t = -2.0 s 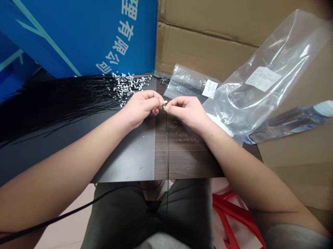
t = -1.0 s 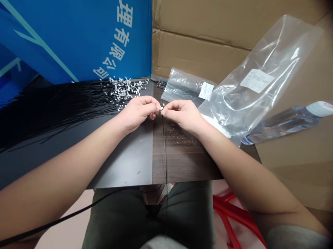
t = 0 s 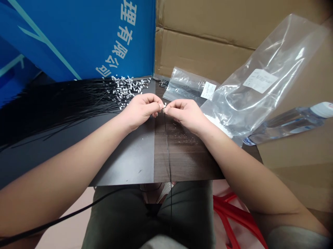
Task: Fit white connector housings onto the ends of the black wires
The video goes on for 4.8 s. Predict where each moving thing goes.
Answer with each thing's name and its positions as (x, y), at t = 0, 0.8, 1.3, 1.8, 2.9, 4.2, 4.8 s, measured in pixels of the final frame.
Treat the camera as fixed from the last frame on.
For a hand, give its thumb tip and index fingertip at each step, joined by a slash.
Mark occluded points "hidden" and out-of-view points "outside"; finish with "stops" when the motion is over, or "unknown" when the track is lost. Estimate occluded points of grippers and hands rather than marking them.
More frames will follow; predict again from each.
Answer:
thin black wire: (170, 165) (175, 165) (178, 166) stops
left hand: (163, 109)/(162, 109) (166, 102)/(163, 105) (169, 108)/(162, 112) (168, 108)/(162, 112) (167, 110)/(162, 114) (166, 111)/(162, 115) (168, 107)/(160, 112)
right hand: (163, 111)/(167, 115) (167, 111)/(168, 113) (168, 113)/(168, 115) (169, 115)/(168, 117) (168, 116)/(168, 118) (167, 115)/(169, 118) (168, 108)/(166, 110)

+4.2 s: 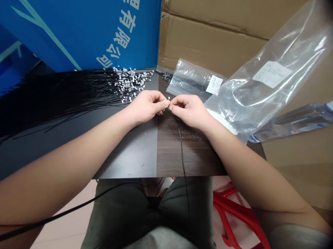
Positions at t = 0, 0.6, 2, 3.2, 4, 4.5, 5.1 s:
thin black wire: (183, 161) (182, 159) (158, 153) (156, 151) (156, 152) (158, 151) (160, 153)
small white connector housing: (169, 104) (167, 102) (169, 96) (170, 102) (170, 103) (172, 103) (172, 105)
right hand: (170, 109)/(173, 113) (172, 102)/(170, 104) (172, 98)/(169, 98) (172, 104)/(171, 108) (174, 105)/(172, 109) (174, 104)/(173, 109) (174, 108)/(174, 111)

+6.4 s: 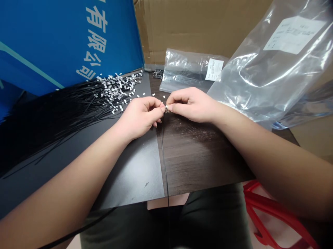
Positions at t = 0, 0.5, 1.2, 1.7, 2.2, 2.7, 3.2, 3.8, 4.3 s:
thin black wire: (165, 166) (164, 166) (158, 166) (158, 165) (160, 163) stops
small white connector housing: (166, 107) (166, 106) (166, 103) (164, 104) (163, 102) stops
left hand: (166, 111)/(164, 114) (165, 110)/(163, 114) (165, 107)/(164, 111) (164, 108)/(162, 113) (163, 108)/(161, 112) (162, 108)/(161, 112) (160, 109)/(159, 111) (160, 109)/(159, 111) (162, 107)/(160, 111)
right hand: (169, 109)/(171, 113) (170, 108)/(170, 112) (169, 107)/(169, 110) (167, 107)/(167, 110) (167, 104)/(165, 110) stops

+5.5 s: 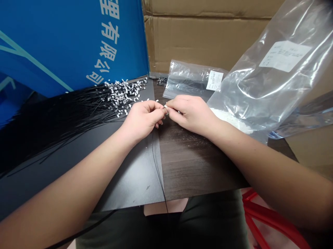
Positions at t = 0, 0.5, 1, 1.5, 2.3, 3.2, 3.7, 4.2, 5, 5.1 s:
thin black wire: (157, 168) (157, 169) (161, 168) (157, 168) (156, 168) (157, 167) (154, 166) (150, 167) (126, 157) (123, 158)
right hand: (169, 109)/(167, 115) (169, 110)/(167, 114) (170, 106)/(168, 111) (170, 107)/(169, 114) (170, 109)/(168, 115) (171, 106)/(167, 112) (171, 109)/(169, 112) (168, 116)/(171, 119) (180, 102)/(181, 108) (185, 101)/(183, 106)

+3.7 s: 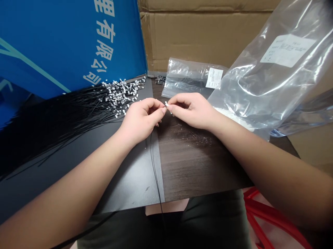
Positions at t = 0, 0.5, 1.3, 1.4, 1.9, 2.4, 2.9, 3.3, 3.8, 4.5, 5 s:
thin black wire: (153, 167) (150, 168) (125, 158) (121, 159) (118, 132) (118, 129) (134, 141) (144, 141) (162, 166) (158, 168) (162, 173)
left hand: (168, 111)/(164, 113) (165, 114)/(166, 117) (166, 110)/(164, 114) (165, 111)/(163, 115) (152, 109)/(149, 113) (151, 107)/(147, 109) (170, 109)/(162, 112) (177, 118)/(169, 121) (166, 100)/(163, 101) (166, 104)/(161, 108) (169, 111)/(166, 117)
right hand: (170, 108)/(168, 112) (167, 116)/(170, 119) (179, 101)/(180, 107) (184, 100)/(182, 106) (196, 86)/(194, 89) (183, 83)/(182, 91) (171, 89)/(171, 96) (174, 89)/(176, 96) (158, 117)/(163, 122) (168, 97)/(169, 104) (166, 103)/(166, 110)

